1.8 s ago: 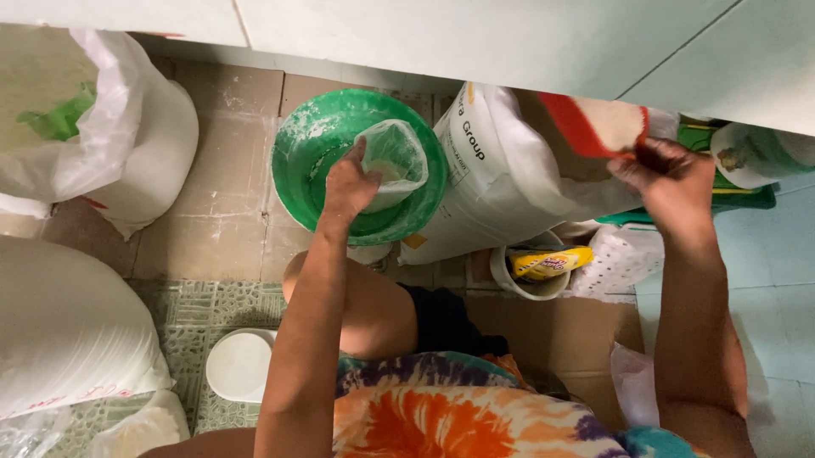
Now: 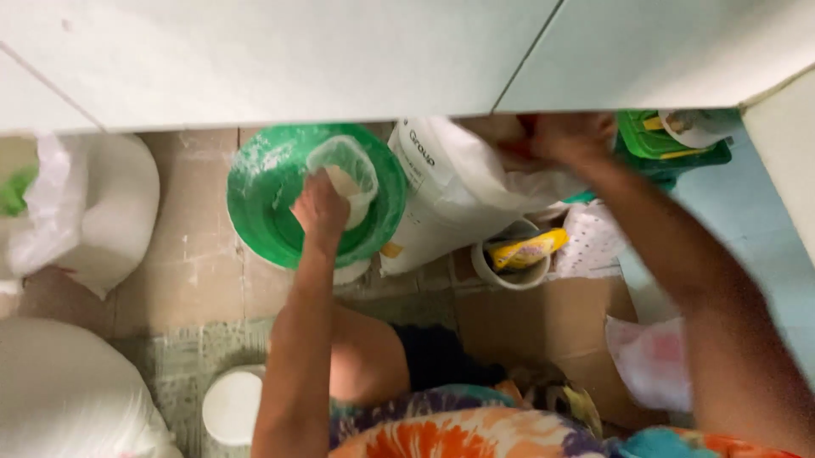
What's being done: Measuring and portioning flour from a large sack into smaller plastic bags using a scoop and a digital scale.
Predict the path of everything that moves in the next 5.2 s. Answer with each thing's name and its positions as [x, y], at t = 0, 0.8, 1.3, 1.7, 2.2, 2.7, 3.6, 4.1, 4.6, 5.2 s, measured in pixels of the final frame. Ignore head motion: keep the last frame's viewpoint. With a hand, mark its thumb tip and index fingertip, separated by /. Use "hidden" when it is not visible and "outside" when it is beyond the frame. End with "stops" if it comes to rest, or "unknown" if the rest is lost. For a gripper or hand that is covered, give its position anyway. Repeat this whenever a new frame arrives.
red plastic scoop: [523, 132] hidden hidden hidden [564, 111] [447, 160] [366, 143] [547, 126] [529, 126] [534, 119]
left hand: [332, 201]/[328, 180] [339, 198]/[321, 162] [337, 198]/[320, 161] [337, 198]/[320, 164] [330, 202]/[317, 167] [334, 203]/[321, 163] [329, 201]/[317, 161] stops
right hand: [530, 144]/[550, 127] [537, 129]/[565, 105] [537, 118]/[555, 112] [552, 120]/[569, 128] [581, 146]/[587, 126] [494, 205]/[502, 175] [426, 141]/[427, 139] [550, 127]/[584, 88] [549, 125]/[562, 130] [511, 107]/[526, 108]

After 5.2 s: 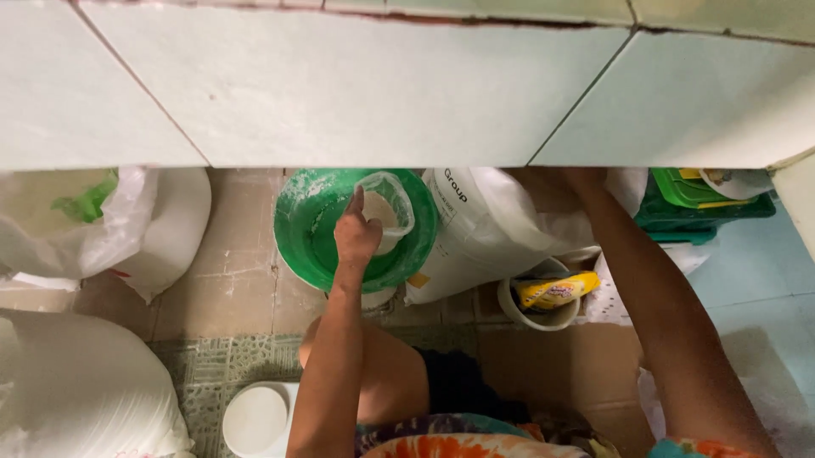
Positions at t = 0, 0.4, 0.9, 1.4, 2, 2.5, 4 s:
red plastic scoop: [575, 166] [579, 162] [600, 161] [604, 162] [489, 182] [413, 216] [548, 180]
right hand: [552, 154]/[567, 155] [582, 169]/[601, 169] [612, 193]/[627, 187] [617, 191]/[623, 177] [526, 224]/[538, 197] [450, 232]/[454, 222] [549, 198]/[569, 196]

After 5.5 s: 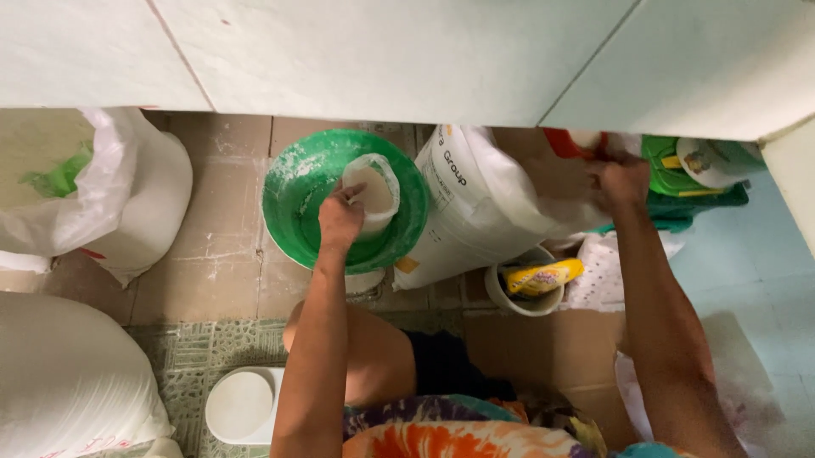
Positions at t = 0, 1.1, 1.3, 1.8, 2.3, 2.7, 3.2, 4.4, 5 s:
red plastic scoop: [576, 142] [450, 166] [422, 184] [385, 185] [371, 172] [367, 158] [600, 134] [561, 157] [561, 157]
left hand: [357, 201]/[365, 181] [356, 204]/[349, 167] [356, 208]/[351, 169] [358, 205]/[351, 164] [355, 202]/[344, 161] [353, 201]/[337, 161] [352, 193]/[332, 169] [329, 168]/[343, 170] [348, 168]/[344, 159]
right hand: [595, 162]/[606, 154] [492, 210]/[504, 182] [464, 219]/[476, 189] [418, 187]/[425, 187] [402, 159]/[407, 155] [401, 163]/[420, 149] [628, 164]/[641, 152] [388, 162]/[391, 156] [403, 130]/[402, 120]

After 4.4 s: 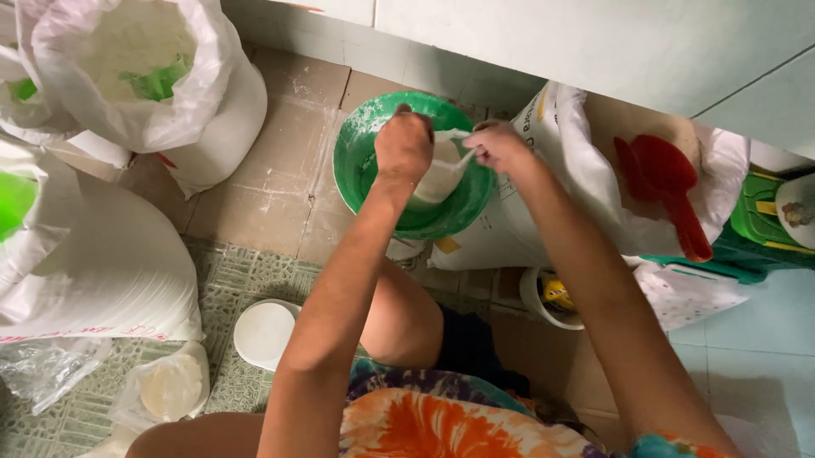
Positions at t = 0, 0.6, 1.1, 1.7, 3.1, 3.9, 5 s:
clear plastic bag of flour: [439, 168] [444, 162] [417, 148] [212, 280] [233, 340] [230, 338] [243, 335]
left hand: [415, 135]/[427, 140] [433, 139]/[428, 129] [377, 116]/[377, 92] [140, 281]/[132, 233] [226, 369]/[194, 339] [228, 362]/[204, 336] [190, 354]/[137, 364]
right hand: [468, 143]/[472, 137] [494, 113]/[497, 103] [466, 79]/[480, 96] [253, 148]/[299, 177] [239, 310]/[265, 302] [235, 312]/[269, 298] [479, 182]/[482, 180]

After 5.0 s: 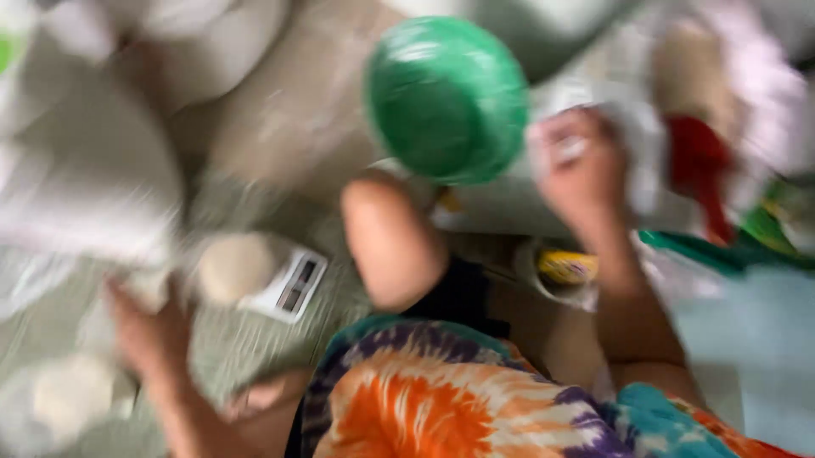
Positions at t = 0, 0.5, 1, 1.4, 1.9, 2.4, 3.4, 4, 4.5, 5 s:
red plastic scoop: [698, 162] [689, 152] [663, 135] [671, 138] [705, 144] [740, 164] [413, 141] [269, 237] stops
clear plastic bag of flour: [233, 267] [234, 281] [235, 277] [245, 279] [241, 279] [234, 283] [235, 274] [247, 274] [243, 278] [246, 282]
left hand: [174, 279]/[111, 281] [164, 277]/[144, 282] [160, 277]/[151, 277] [200, 281]/[158, 274] [195, 272]/[138, 273] [194, 279]/[144, 272] [199, 292]/[169, 285] [211, 294]/[203, 280] [207, 301]/[195, 283] [220, 284]/[193, 294]
right hand: [539, 143]/[543, 140] [665, 195]/[715, 185] [634, 147]/[649, 169] [644, 152]/[662, 166] [703, 190]/[713, 188] [725, 217]/[729, 207] [491, 191]/[486, 170] [322, 222]/[328, 204] [320, 213]/[316, 198] [319, 210]/[315, 195]

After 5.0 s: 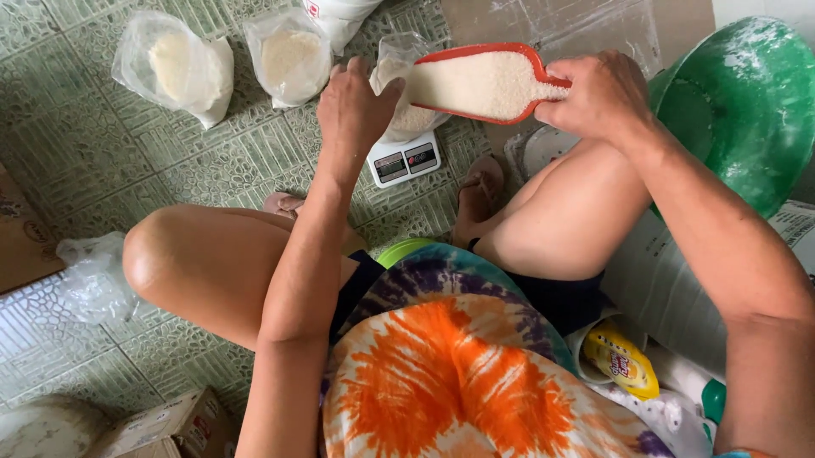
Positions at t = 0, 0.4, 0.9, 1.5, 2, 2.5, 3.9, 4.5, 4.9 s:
red plastic scoop: [479, 84] [480, 76] [481, 72] [482, 76] [482, 78] [483, 79] [585, 68] outside outside
clear plastic bag of flour: [405, 99] [404, 92] [404, 90] [403, 88] [400, 90] [398, 92] [402, 80] [389, 92] [385, 96]
left hand: [397, 82]/[364, 66] [383, 84]/[369, 95] [386, 85]/[371, 96] [377, 90]/[369, 95] [374, 91]/[368, 95] [384, 81]/[355, 72] [376, 78]/[354, 83] [341, 62]/[359, 63] [340, 63]/[366, 27]
right hand: [549, 105]/[560, 86] [551, 97]/[562, 80] [552, 93]/[560, 76] [554, 89]/[567, 78] [554, 90]/[567, 76] [554, 92]/[569, 77] [635, 144]/[656, 144] outside outside

